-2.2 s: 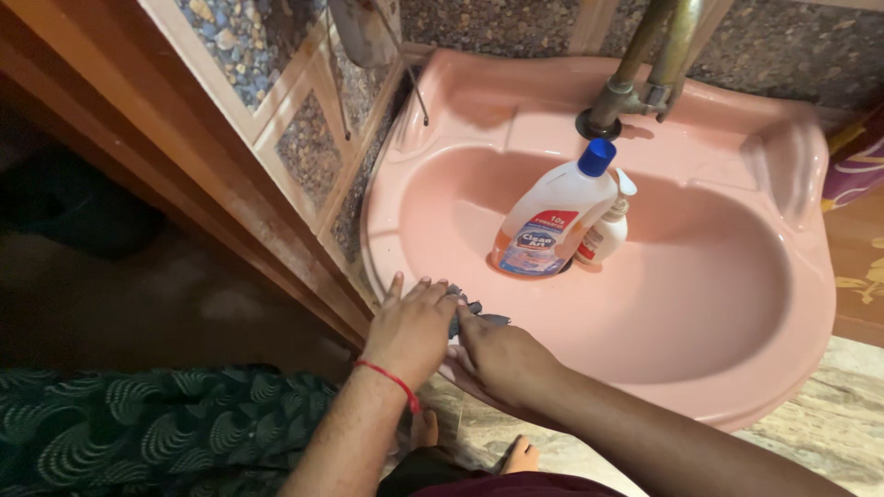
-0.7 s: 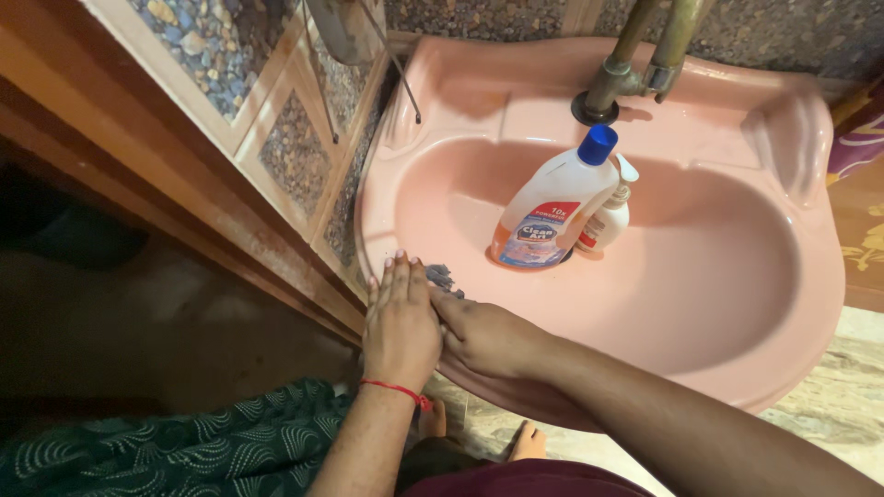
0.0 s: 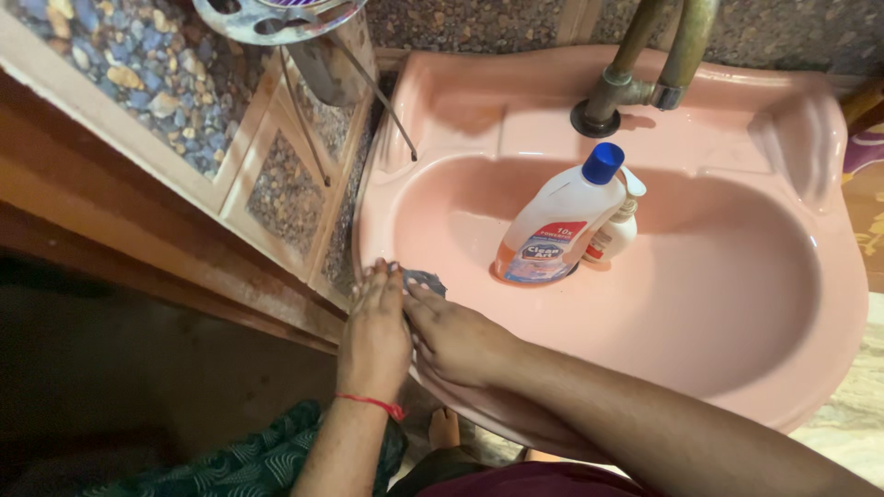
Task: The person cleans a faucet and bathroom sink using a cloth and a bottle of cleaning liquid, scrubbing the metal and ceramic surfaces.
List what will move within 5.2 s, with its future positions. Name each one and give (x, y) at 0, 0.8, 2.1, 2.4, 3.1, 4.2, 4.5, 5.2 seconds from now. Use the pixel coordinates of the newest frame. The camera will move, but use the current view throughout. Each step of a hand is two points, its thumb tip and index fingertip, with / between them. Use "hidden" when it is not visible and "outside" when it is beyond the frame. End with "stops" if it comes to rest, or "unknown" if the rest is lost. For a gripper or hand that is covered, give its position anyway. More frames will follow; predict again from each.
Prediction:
dark grey cloth: (420, 286) (402, 255) (383, 214) (384, 183) (388, 173) (386, 185) (384, 191) (404, 159)
left hand: (392, 301)/(392, 265) (386, 274)/(387, 247) (365, 269)/(361, 242) (376, 212)/(373, 196) (393, 210)/(389, 194) (379, 219)/(379, 221) (377, 233)/(376, 224) (405, 197)/(406, 188)
right hand: (418, 340)/(407, 295) (407, 310)/(396, 267) (372, 278)/(370, 250) (399, 234)/(380, 204) (402, 214)/(394, 194) (401, 218)/(401, 215) (397, 222)/(388, 205) (407, 183)/(413, 174)

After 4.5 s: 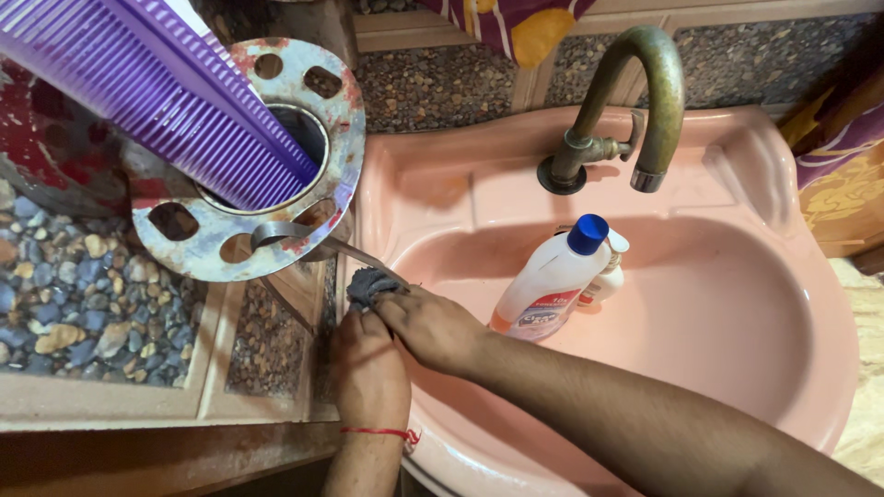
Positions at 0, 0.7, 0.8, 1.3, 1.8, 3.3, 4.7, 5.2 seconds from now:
dark grey cloth: (373, 287) (387, 244) (392, 238) (411, 213) (424, 197) (435, 183) (430, 186) (423, 187)
left hand: (372, 336)/(368, 324) (395, 286)/(394, 274) (401, 286)/(396, 269) (415, 269)/(411, 249) (423, 230)/(420, 219) (445, 229)/(437, 216) (453, 232)/(438, 203) (453, 240)/(414, 207)
right hand: (396, 325)/(381, 305) (397, 273)/(401, 261) (400, 267)/(409, 255) (414, 247)/(413, 235) (437, 228)/(436, 224) (446, 215)/(450, 215) (444, 212)/(451, 210) (430, 220)/(420, 209)

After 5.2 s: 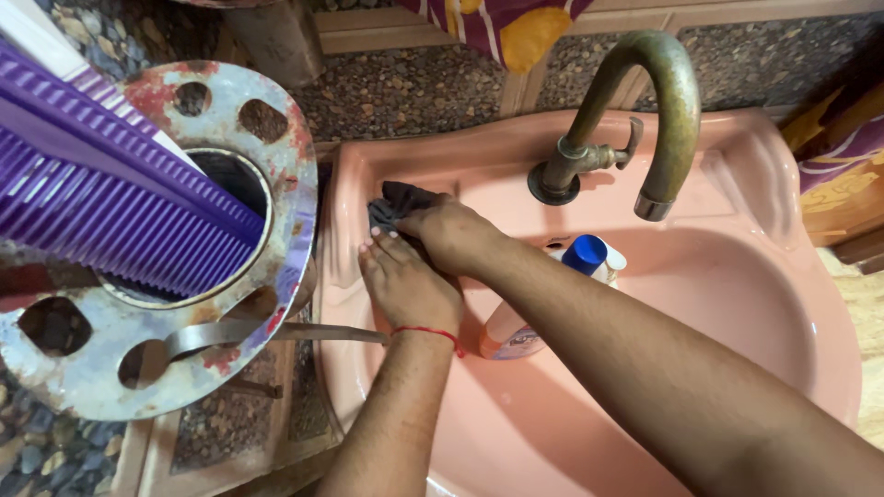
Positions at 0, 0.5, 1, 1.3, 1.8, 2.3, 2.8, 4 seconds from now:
dark grey cloth: (401, 206) (420, 186) (424, 196) (428, 184) (414, 185) (425, 194) (456, 189) (475, 186)
left hand: (434, 265)/(390, 228) (450, 244)/(412, 198) (460, 253)/(427, 211) (441, 249)/(414, 199) (451, 235)/(413, 193) (446, 264)/(411, 216) (469, 248)/(444, 197) (467, 237)/(457, 191)
right hand: (408, 243)/(397, 229) (435, 220)/(442, 210) (454, 235)/(466, 232) (429, 211)/(433, 191) (424, 213)/(437, 211) (435, 239)/(435, 229) (469, 232)/(476, 218) (483, 234)/(461, 197)

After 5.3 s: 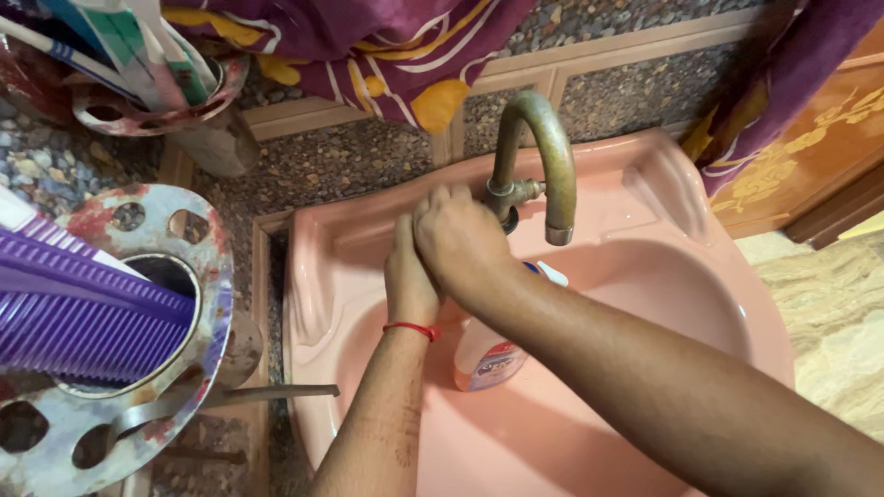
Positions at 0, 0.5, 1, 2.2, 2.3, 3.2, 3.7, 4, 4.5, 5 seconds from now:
dark grey cloth: hidden hidden (546, 126) (558, 134) (546, 142) (547, 137) (554, 133) (541, 112) (543, 122) (508, 149)
left hand: (404, 218)/(435, 219) (474, 145)/(509, 138) (557, 146)/(538, 104) (585, 163)/(566, 107) (582, 181)/(567, 127) (586, 179)/(551, 110) (546, 122)/(531, 86) (532, 101)/(520, 103) (530, 92)/(523, 76) (490, 124)/(501, 137)
right hand: (436, 229)/(440, 221) (492, 152)/(489, 125) (586, 127)/(560, 85) (598, 169)/(576, 108) (598, 180)/(573, 116) (582, 161)/(562, 117) (556, 111)/(535, 95) (546, 88)/(524, 104) (552, 95)/(528, 93) (518, 127)/(507, 127)

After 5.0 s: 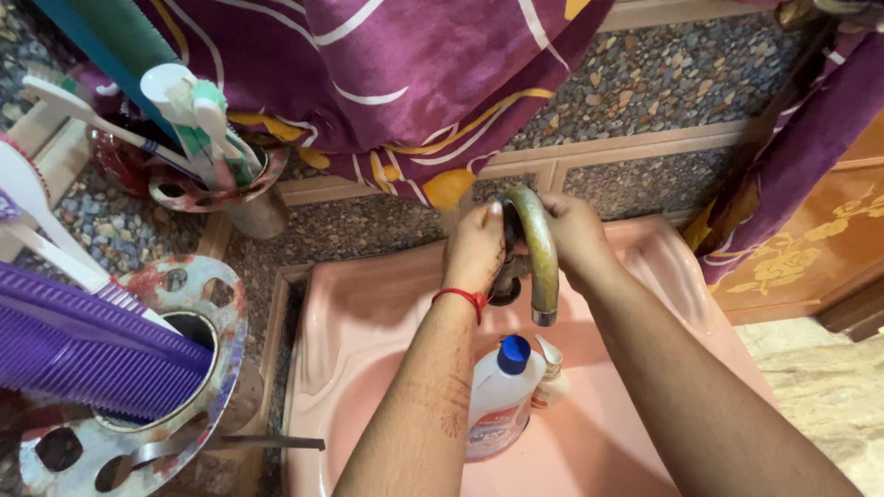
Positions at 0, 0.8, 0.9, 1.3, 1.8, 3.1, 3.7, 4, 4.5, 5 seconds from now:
dark grey cloth: (512, 228) (514, 202) (517, 213) (512, 241) (554, 223) (493, 247) (504, 261) (505, 266) (495, 279) (506, 272)
left hand: (497, 205)/(509, 215) (496, 193)/(504, 201) (496, 199)/(502, 206) (486, 219)/(482, 224) (504, 250)/(485, 233) (462, 246)/(460, 239) (512, 270)/(491, 251) (496, 263)/(487, 255) (494, 302)/(488, 284) (497, 284)/(487, 266)
right hand: (521, 211)/(512, 209) (519, 218)/(531, 189) (545, 191)/(525, 192) (517, 239)/(515, 231) (544, 239)/(565, 226) (509, 259)/(534, 226) (506, 285)/(506, 262) (511, 282)/(510, 252) (507, 301)/(496, 292) (513, 298)/(509, 285)

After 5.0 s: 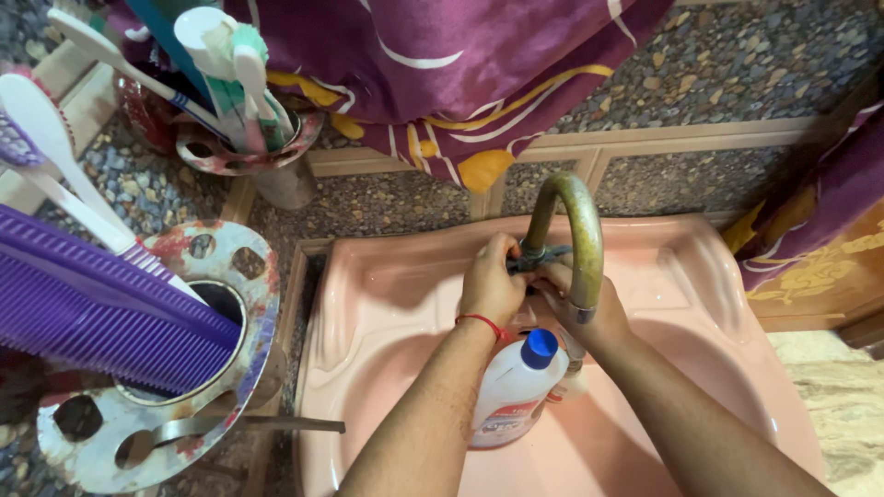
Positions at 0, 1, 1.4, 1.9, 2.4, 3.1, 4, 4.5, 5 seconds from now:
dark grey cloth: (532, 261) (497, 307) (534, 300) (577, 291) (589, 286) (607, 279) (664, 301) (687, 322) (709, 342)
left hand: (521, 273)/(512, 253) (474, 302)/(478, 298) (497, 296)/(493, 300) (513, 282)/(504, 295) (574, 282)/(560, 284) (603, 329)/(583, 294) (664, 339)/(658, 330) (678, 355)/(666, 341) (701, 409)/(680, 381)
right hand: (538, 289)/(536, 276) (507, 314)/(498, 300) (520, 309)/(519, 302) (606, 298)/(607, 293) (566, 308)/(567, 290) (601, 318)/(603, 293) (673, 334)/(661, 319) (702, 357)/(691, 353) (701, 387)/(698, 378)

